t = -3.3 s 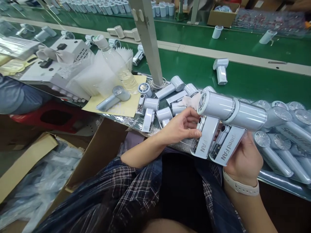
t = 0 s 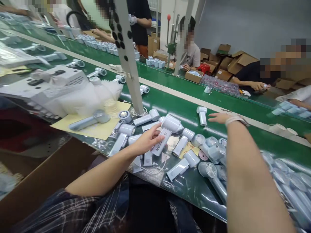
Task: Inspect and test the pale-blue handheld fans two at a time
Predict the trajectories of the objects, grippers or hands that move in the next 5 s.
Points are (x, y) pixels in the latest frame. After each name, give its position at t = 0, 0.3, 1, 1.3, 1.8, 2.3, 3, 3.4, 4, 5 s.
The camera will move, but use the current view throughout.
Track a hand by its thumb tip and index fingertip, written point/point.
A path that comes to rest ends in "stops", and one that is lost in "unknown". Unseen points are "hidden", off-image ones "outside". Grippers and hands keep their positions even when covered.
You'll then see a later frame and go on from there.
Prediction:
pale-blue handheld fan: (165, 133) (146, 129) (146, 136) (141, 137) (133, 133) (132, 135) (133, 144) (130, 142) (133, 146) (145, 151)
pale-blue handheld fan: (202, 115) (189, 121) (155, 138) (148, 118) (145, 129) (142, 128) (147, 134) (143, 137) (141, 146) (150, 159)
white charging cable: (154, 172) (154, 172) (154, 172) (158, 171) (144, 171) (143, 174) (149, 177) (162, 168) hidden hidden
left hand: (167, 137)/(164, 126) (151, 137)/(155, 133) (137, 135)/(155, 138) (139, 156)/(148, 138) (116, 126)/(144, 136) (114, 132)/(143, 139) (108, 142)/(142, 148) (112, 132)/(139, 144) (120, 133)/(141, 150) (136, 136)/(157, 152)

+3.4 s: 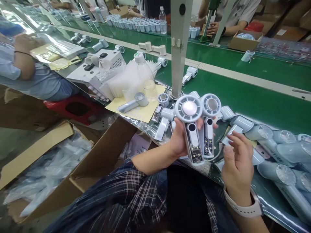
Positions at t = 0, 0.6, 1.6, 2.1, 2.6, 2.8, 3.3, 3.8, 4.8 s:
pale-blue handheld fan: (191, 126) (195, 131) (203, 138) (190, 133) (201, 125) (205, 122) (214, 130) (210, 129) (208, 127)
pale-blue handheld fan: (209, 122) (207, 133) (212, 149) (204, 137) (237, 145) (249, 148) (248, 152) (242, 150) (235, 144)
white charging cable: (214, 157) hidden hidden hidden (202, 161) stops
white wiping cloth: hidden hidden (228, 126) (236, 127) (223, 127) (219, 127) hidden hidden hidden
left hand: (177, 114)/(196, 129) (181, 114)/(199, 136) (193, 120)/(215, 140) (178, 116)/(193, 143) unknown
right hand: (225, 144)/(224, 139) (211, 120)/(215, 126) (211, 127)/(224, 113) (230, 133)/(232, 112) unknown

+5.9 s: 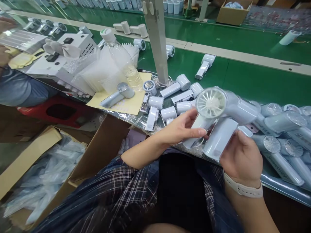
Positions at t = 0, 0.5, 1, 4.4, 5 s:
pale-blue handheld fan: (204, 116) (203, 117) (210, 120) hidden hidden
pale-blue handheld fan: (229, 124) (235, 128) (238, 128) hidden hidden
pale-blue handheld fan: hidden hidden hidden (153, 81) (179, 93)
pale-blue handheld fan: (205, 66) (205, 66) (205, 66) (205, 66) (199, 81)
left hand: (212, 138)/(206, 121) (199, 121)/(204, 117) (206, 130)/(198, 119) (143, 58)/(142, 60) (167, 80)/(191, 88)
right hand: (237, 127)/(222, 125) (240, 131)/(220, 119) (250, 130)/(229, 125) outside (210, 101)/(198, 92)

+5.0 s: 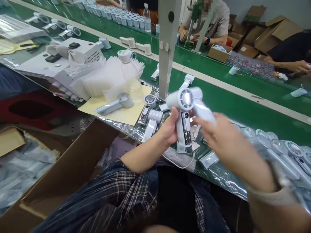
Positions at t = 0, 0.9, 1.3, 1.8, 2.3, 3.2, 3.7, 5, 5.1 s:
pale-blue handheld fan: (183, 113) (170, 121) (163, 119) (171, 133) (174, 136) (188, 141) (187, 141) (183, 142) (176, 140)
pale-blue handheld fan: (202, 109) (180, 113) (177, 115) (186, 122) (190, 130) (202, 136) (201, 136) (196, 129) (192, 138)
white charging cable: (181, 166) (176, 162) (174, 163) (178, 166) (197, 147) (161, 136) (161, 136) (161, 136) hidden
left hand: (176, 103)/(191, 109) (155, 118)/(176, 124) (148, 111)/(172, 124) (148, 132)/(176, 135) (154, 131)/(180, 141) (173, 138)/(184, 153) (173, 139)/(184, 153) (179, 157)/(184, 150) (161, 139)/(179, 148)
right hand: (208, 123)/(197, 114) (180, 146)/(179, 159) (179, 151)/(177, 159) (189, 148)/(186, 162) (201, 139)/(211, 125) (193, 143)/(203, 140) (193, 144)/(202, 140) (191, 141)/(195, 146) (200, 143)/(202, 150)

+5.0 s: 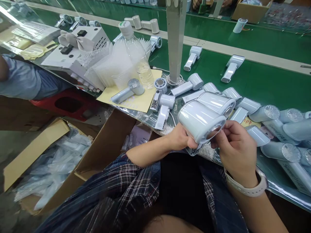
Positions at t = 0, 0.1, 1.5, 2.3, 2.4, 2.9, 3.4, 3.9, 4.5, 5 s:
pale-blue handheld fan: (200, 126) (191, 124) (185, 121) (168, 110) (165, 108) (144, 110) (140, 108) (181, 123) (235, 116) (226, 115)
pale-blue handheld fan: (218, 110) (213, 120) (216, 118) (189, 117) (187, 110) (166, 111) (160, 108) (215, 125) (280, 144) (259, 132)
left hand: (196, 143)/(200, 136) (174, 122)/(195, 134) (186, 141)/(185, 134) (153, 101)/(192, 106) (150, 97)/(186, 102) (133, 100)/(151, 111) (121, 98)/(155, 113) (182, 133)/(191, 121) (250, 140)/(236, 121) (238, 135)/(229, 118)
right hand: (210, 126)/(214, 131) (223, 128)/(224, 136) (196, 136)/(192, 125) (192, 126)/(191, 135) (197, 126)/(196, 132) (169, 147)/(165, 153) (169, 145)/(166, 139) (202, 144)/(207, 125) (271, 156)/(256, 140) (250, 143)/(241, 130)

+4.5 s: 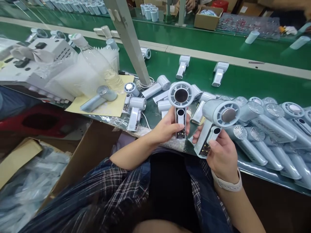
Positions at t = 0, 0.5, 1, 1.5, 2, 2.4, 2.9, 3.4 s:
pale-blue handheld fan: (181, 109) (177, 109) (169, 108) (169, 108) (170, 111) (176, 113) (181, 114) (184, 116)
pale-blue handheld fan: (216, 126) (207, 119) (198, 120) (199, 118) (199, 120) (204, 121) (207, 123) (216, 123)
left hand: (189, 126)/(186, 113) (182, 124)/(183, 111) (171, 116)/(171, 112) (171, 120)/(173, 115) (177, 117)/(171, 110) (166, 119)/(169, 113) (179, 117)/(187, 119) (175, 131)/(175, 115)
right hand: (208, 136)/(204, 126) (199, 129)/(197, 120) (193, 127)/(192, 122) (194, 126)/(192, 116) (203, 121)/(193, 121) (209, 122)/(198, 120) (212, 119)/(194, 124) (224, 119)/(208, 116)

